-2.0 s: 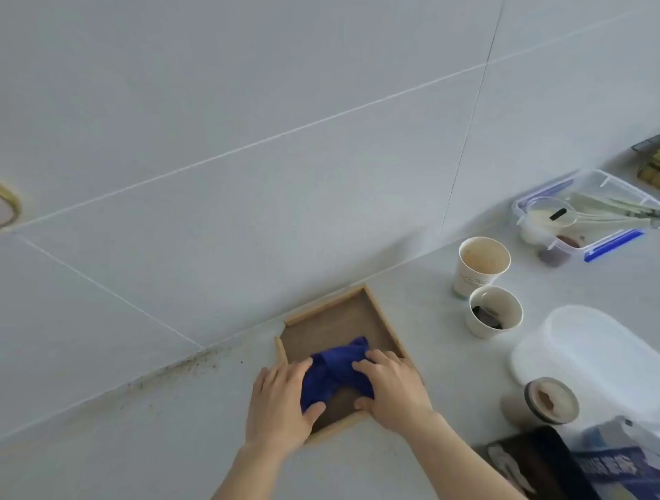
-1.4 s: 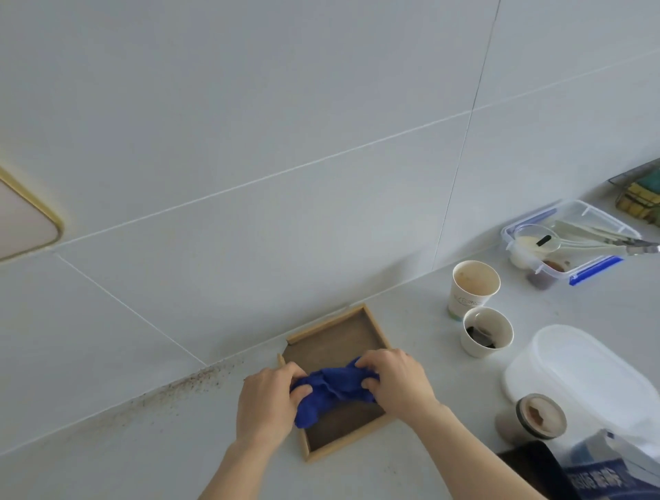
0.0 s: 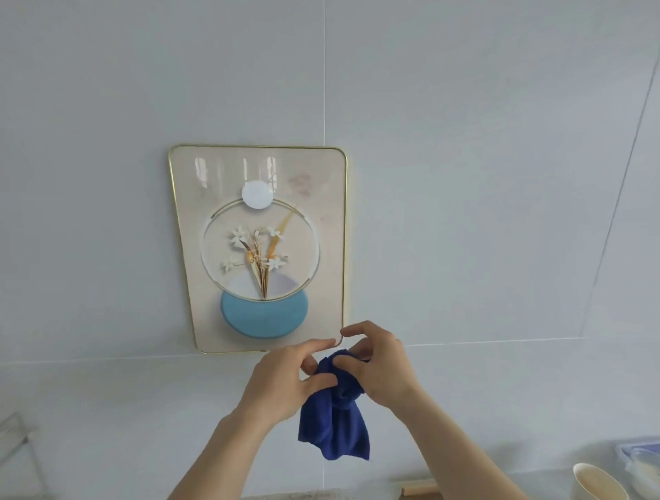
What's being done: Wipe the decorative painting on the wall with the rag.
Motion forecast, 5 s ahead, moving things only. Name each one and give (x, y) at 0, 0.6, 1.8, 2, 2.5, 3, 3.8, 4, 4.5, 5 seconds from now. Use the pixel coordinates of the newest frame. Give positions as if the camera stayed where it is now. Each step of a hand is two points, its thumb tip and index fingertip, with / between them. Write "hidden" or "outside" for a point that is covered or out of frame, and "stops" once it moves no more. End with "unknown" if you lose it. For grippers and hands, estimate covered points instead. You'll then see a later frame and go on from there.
blue rag: (334, 410) (300, 349) (337, 195) (334, 193) (334, 207) (338, 251) (333, 194) (309, 173) (303, 178) (310, 196)
left hand: (335, 374)/(336, 341) (294, 313)/(289, 307) (292, 225)/(275, 189) (288, 226)/(274, 193) stops
right hand: (341, 360)/(343, 339) (338, 311)/(294, 341) (343, 217)/(334, 178) (318, 207)/(333, 175) (328, 219)/(332, 194) (348, 263)/(331, 245) (331, 196)/(330, 179) (315, 177)/(298, 144) (290, 176)/(285, 153) (298, 203)/(285, 184)

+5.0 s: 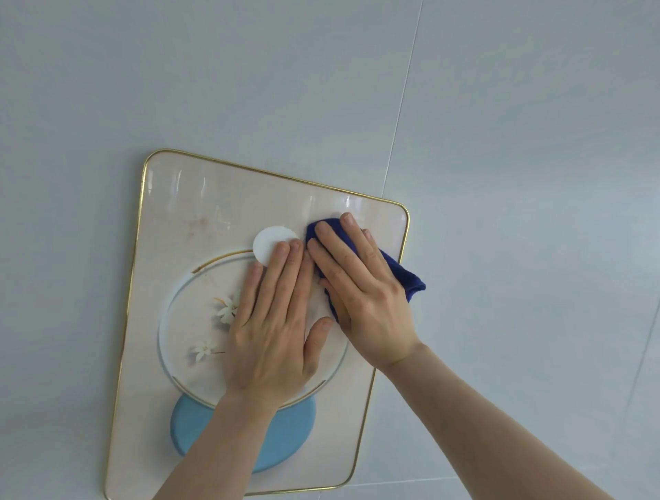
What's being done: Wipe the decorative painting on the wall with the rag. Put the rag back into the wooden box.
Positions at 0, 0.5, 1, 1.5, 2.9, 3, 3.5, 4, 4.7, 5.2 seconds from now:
blue rag: (356, 263) (392, 283) (411, 363) (362, 314) (208, 266) (216, 285) (250, 238) (245, 286) (226, 409) outside
left hand: (322, 307)/(299, 251) (320, 306)/(299, 251) (320, 308)/(302, 251) (208, 264)/(178, 189) (162, 269)/(147, 204) (163, 268)/(149, 204) (165, 268)/(149, 205) (161, 266)/(145, 204) (140, 346)/(153, 293) (263, 427)/(266, 433)
right hand: (334, 269)/(322, 239) (386, 291)/(367, 260) (404, 385)/(364, 343) (387, 276)/(364, 240) (183, 270)/(169, 235) (194, 290)/(172, 259) (236, 232)/(224, 205) (232, 289)/(209, 256) (238, 352)/(207, 360) (298, 426)/(296, 414)

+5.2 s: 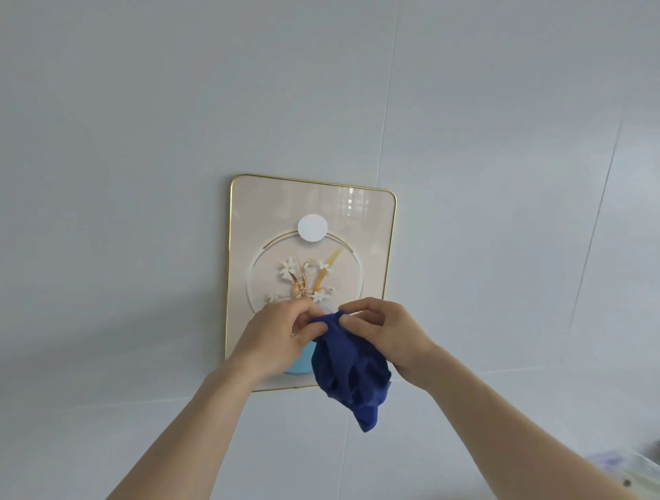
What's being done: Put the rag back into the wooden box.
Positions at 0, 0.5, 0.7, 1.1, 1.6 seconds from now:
blue rag: (351, 366) (399, 377) (420, 372) (460, 403) (516, 445)
left hand: (323, 324)/(326, 325) (368, 326)/(364, 327) (389, 332)/(384, 333) (423, 359)/(421, 362) (479, 411)/(476, 413)
right hand: (342, 320)/(340, 316) (421, 356)/(434, 365) (447, 354)/(453, 359) (497, 374)/(498, 377) (547, 420)/(550, 421)

